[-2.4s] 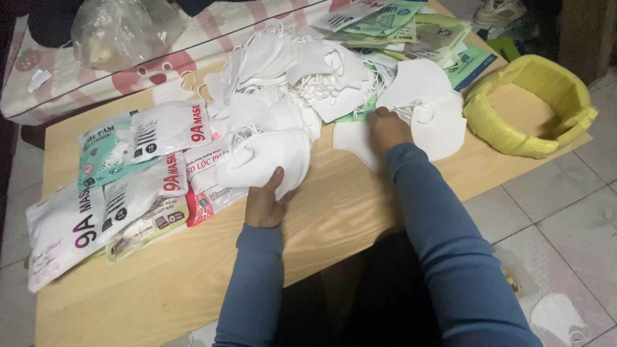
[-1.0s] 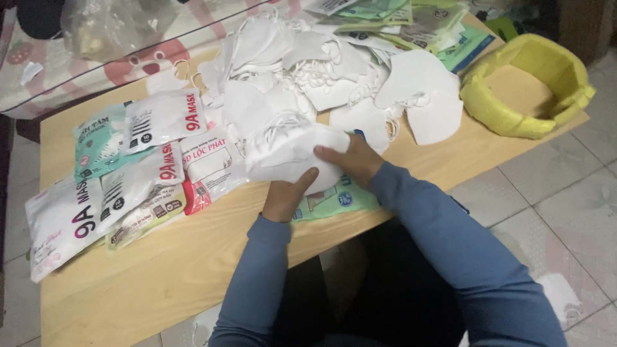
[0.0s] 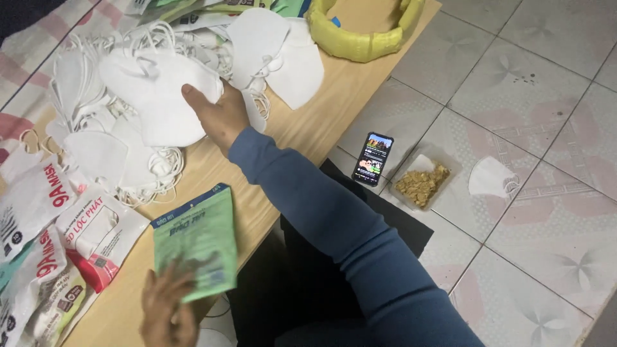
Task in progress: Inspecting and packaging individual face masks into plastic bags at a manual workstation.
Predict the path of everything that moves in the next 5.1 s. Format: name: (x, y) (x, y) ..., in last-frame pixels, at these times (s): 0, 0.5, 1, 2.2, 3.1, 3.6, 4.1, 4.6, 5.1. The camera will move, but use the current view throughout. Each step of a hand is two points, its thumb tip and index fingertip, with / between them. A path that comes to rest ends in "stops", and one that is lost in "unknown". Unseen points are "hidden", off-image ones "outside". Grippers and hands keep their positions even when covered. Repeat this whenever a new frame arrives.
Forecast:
green Bao An mask bag: (196, 245) (200, 249) (192, 237) (213, 251) (206, 256) (173, 276) (155, 263) (163, 228) (192, 229)
stack of white face masks: (162, 94) (165, 106) (164, 113) (165, 115) (165, 118) (146, 222) (192, 223) (202, 214) (187, 230)
left hand: (186, 297)/(192, 289) (181, 256)/(176, 242) (229, 213)/(207, 193) (251, 235)/(225, 219) (245, 255)/(236, 232) (181, 230)/(173, 222) (162, 235)/(150, 226) (172, 227)/(159, 212) (195, 221)/(189, 203)
right hand: (189, 91)/(193, 81) (187, 98)/(194, 89) (181, 97)/(191, 93) (186, 107)/(188, 97) (186, 108)/(189, 98) (162, 201)/(151, 175) (187, 210)/(174, 190) (191, 201)/(189, 190) (186, 212)/(184, 206)

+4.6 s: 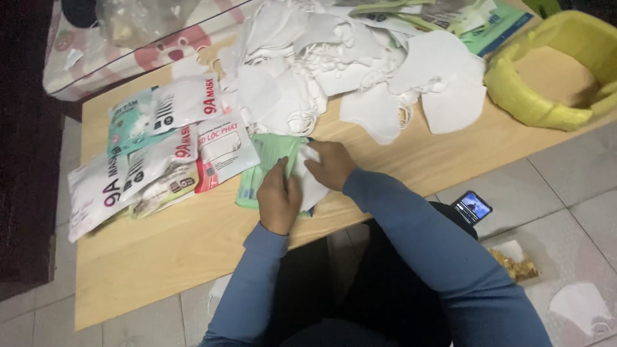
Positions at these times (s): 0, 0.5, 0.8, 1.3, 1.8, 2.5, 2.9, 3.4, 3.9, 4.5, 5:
green Bao An mask bag: (270, 172) (291, 184) (296, 184) (262, 182) (141, 139) (144, 158) stops
stack of white face masks: (307, 178) (290, 184) (278, 188) (242, 189) hidden hidden hidden hidden hidden hidden hidden
stack of white face masks: hidden hidden hidden hidden hidden hidden hidden hidden (299, 140) (306, 148) (310, 150)
white face mask: hidden hidden hidden hidden hidden hidden hidden hidden (377, 106) (375, 107) (320, 143)
left hand: (288, 176)/(286, 158) (319, 182)/(317, 165) (243, 183)/(203, 162) (227, 203)/(216, 184) (127, 173)/(131, 142) (242, 171)/(238, 140) (323, 152)/(328, 145) (295, 136)/(304, 137) (283, 140)/(280, 126) (291, 146)/(278, 125) (284, 139)/(288, 137)
right hand: (306, 162)/(307, 153) (298, 169)/(297, 163) (299, 177)/(296, 167) (307, 170)/(297, 156) (308, 156)/(300, 141) (388, 106)/(387, 94) (381, 131)/(395, 121) (333, 134)/(332, 139) (344, 130)/(346, 127) (364, 121)/(361, 127) (311, 164)/(309, 166)

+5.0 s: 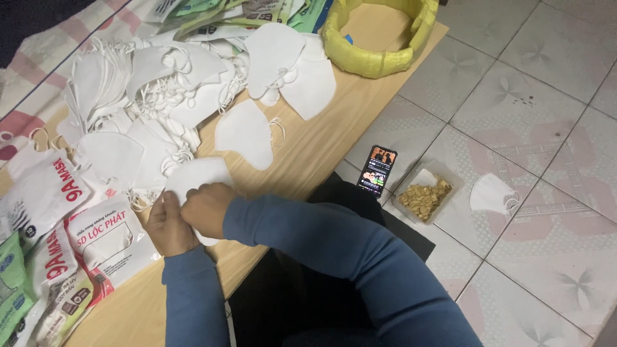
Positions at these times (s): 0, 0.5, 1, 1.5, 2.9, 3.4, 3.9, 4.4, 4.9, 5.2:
stack of white face masks: (200, 193) (194, 194) (207, 195) (205, 194) (208, 195) (217, 195) (209, 198) (217, 203) (225, 201) (225, 196)
white face mask: (244, 133) (244, 124) (243, 127) (203, 190) hidden hidden hidden hidden hidden hidden
white face mask: hidden hidden hidden hidden (190, 106) (192, 103) (201, 110) (219, 154) (209, 182) (220, 193)
left hand: (163, 196)/(168, 192) (159, 198)/(155, 191) (169, 196)/(169, 184) (174, 196)/(169, 188) (182, 195)/(169, 185) (181, 197)/(175, 185) (174, 198)/(171, 186) (176, 191)/(176, 179) (180, 191)/(186, 182) (186, 199)/(187, 186)
right hand: (200, 210)/(201, 211) (242, 148)/(241, 146) (240, 142)/(240, 148) (204, 193)/(205, 195) (204, 210)/(210, 204) (213, 126)/(207, 112) (215, 74)/(215, 70) (238, 122)/(233, 121) (207, 165)/(219, 135) (233, 150)/(231, 144)

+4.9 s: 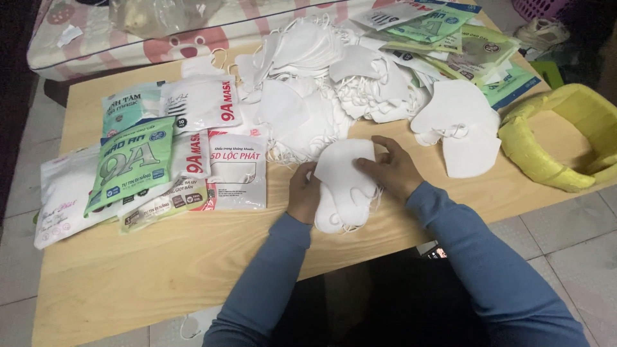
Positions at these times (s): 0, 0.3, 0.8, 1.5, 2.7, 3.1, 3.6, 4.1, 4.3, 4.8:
white face mask: (347, 176) (346, 189) (350, 193) (347, 199) (342, 189) (342, 189) hidden hidden hidden hidden
white face mask: hidden hidden hidden hidden (406, 136) (402, 137) (345, 186) (344, 191) (343, 192) hidden
white face mask: hidden hidden hidden hidden hidden hidden (410, 139) (407, 138) (406, 141) (373, 175)
left hand: (315, 168)/(321, 163) (315, 176)/(319, 167) (320, 161)/(327, 162) (328, 174)/(333, 168) (320, 171)/(324, 162) (321, 168)/(324, 162) (320, 169)/(319, 162) (322, 172)/(323, 159) (321, 172)/(322, 160) (319, 165)/(321, 162)
right hand: (358, 163)/(373, 144) (373, 161)/(374, 156) (378, 159)/(379, 156) (372, 124)/(367, 99) (382, 161)/(396, 147) (399, 148)/(399, 145) (365, 163)/(365, 157) (392, 163)/(397, 153) (397, 155)/(399, 149) (395, 140)/(395, 135)

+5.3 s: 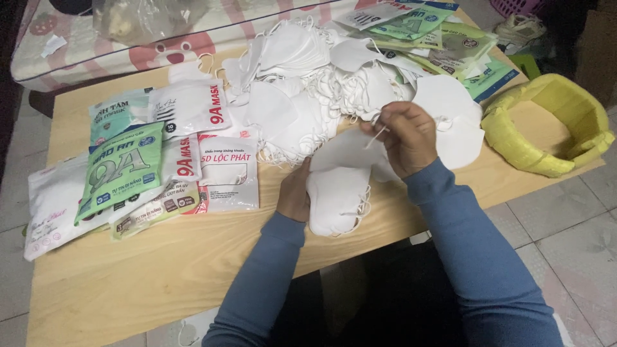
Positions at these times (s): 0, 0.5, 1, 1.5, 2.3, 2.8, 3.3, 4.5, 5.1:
stack of white face masks: (337, 199) (336, 192) (340, 191) (338, 190) (340, 188) (342, 191) (329, 183) (331, 163) (327, 162)
white face mask: (347, 154) (338, 189) (340, 191) hidden hidden hidden hidden hidden hidden
white face mask: hidden (396, 128) (393, 140) (369, 156) (340, 186) hidden hidden hidden hidden
white face mask: hidden hidden hidden hidden (395, 135) (343, 173) hidden hidden hidden
left hand: (310, 159)/(315, 163) (307, 163)/(310, 160) (321, 172)/(314, 161) (313, 163)/(314, 162) (321, 164)/(314, 162) (322, 160)/(316, 159) (314, 173)/(299, 155) (317, 181)/(314, 152) (341, 187)/(304, 150)
right hand: (381, 115)/(381, 111) (357, 158)/(352, 156) (391, 153)/(402, 141) (377, 155)/(376, 147) (386, 159)/(387, 153) (356, 176)/(355, 169) (350, 172)/(343, 134) (330, 186)/(344, 150) (333, 178)/(341, 155)

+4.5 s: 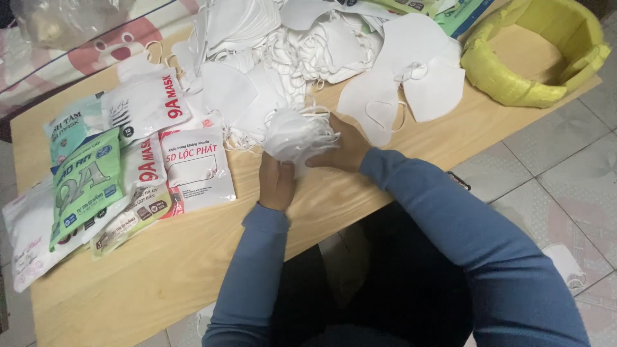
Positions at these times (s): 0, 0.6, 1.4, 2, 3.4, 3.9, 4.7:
stack of white face masks: (299, 138) (296, 138) (296, 158) (266, 149) (273, 154) stops
left hand: (285, 161)/(281, 130) (315, 161)/(269, 130) (291, 152)/(275, 139) (252, 144)/(264, 132) (250, 147)/(260, 133) stops
right hand: (302, 163)/(312, 121) (306, 154)/(312, 127) (315, 162)/(311, 138) (306, 149)/(294, 134) (307, 126)/(293, 113) (309, 141)/(294, 122) (310, 132)/(303, 134)

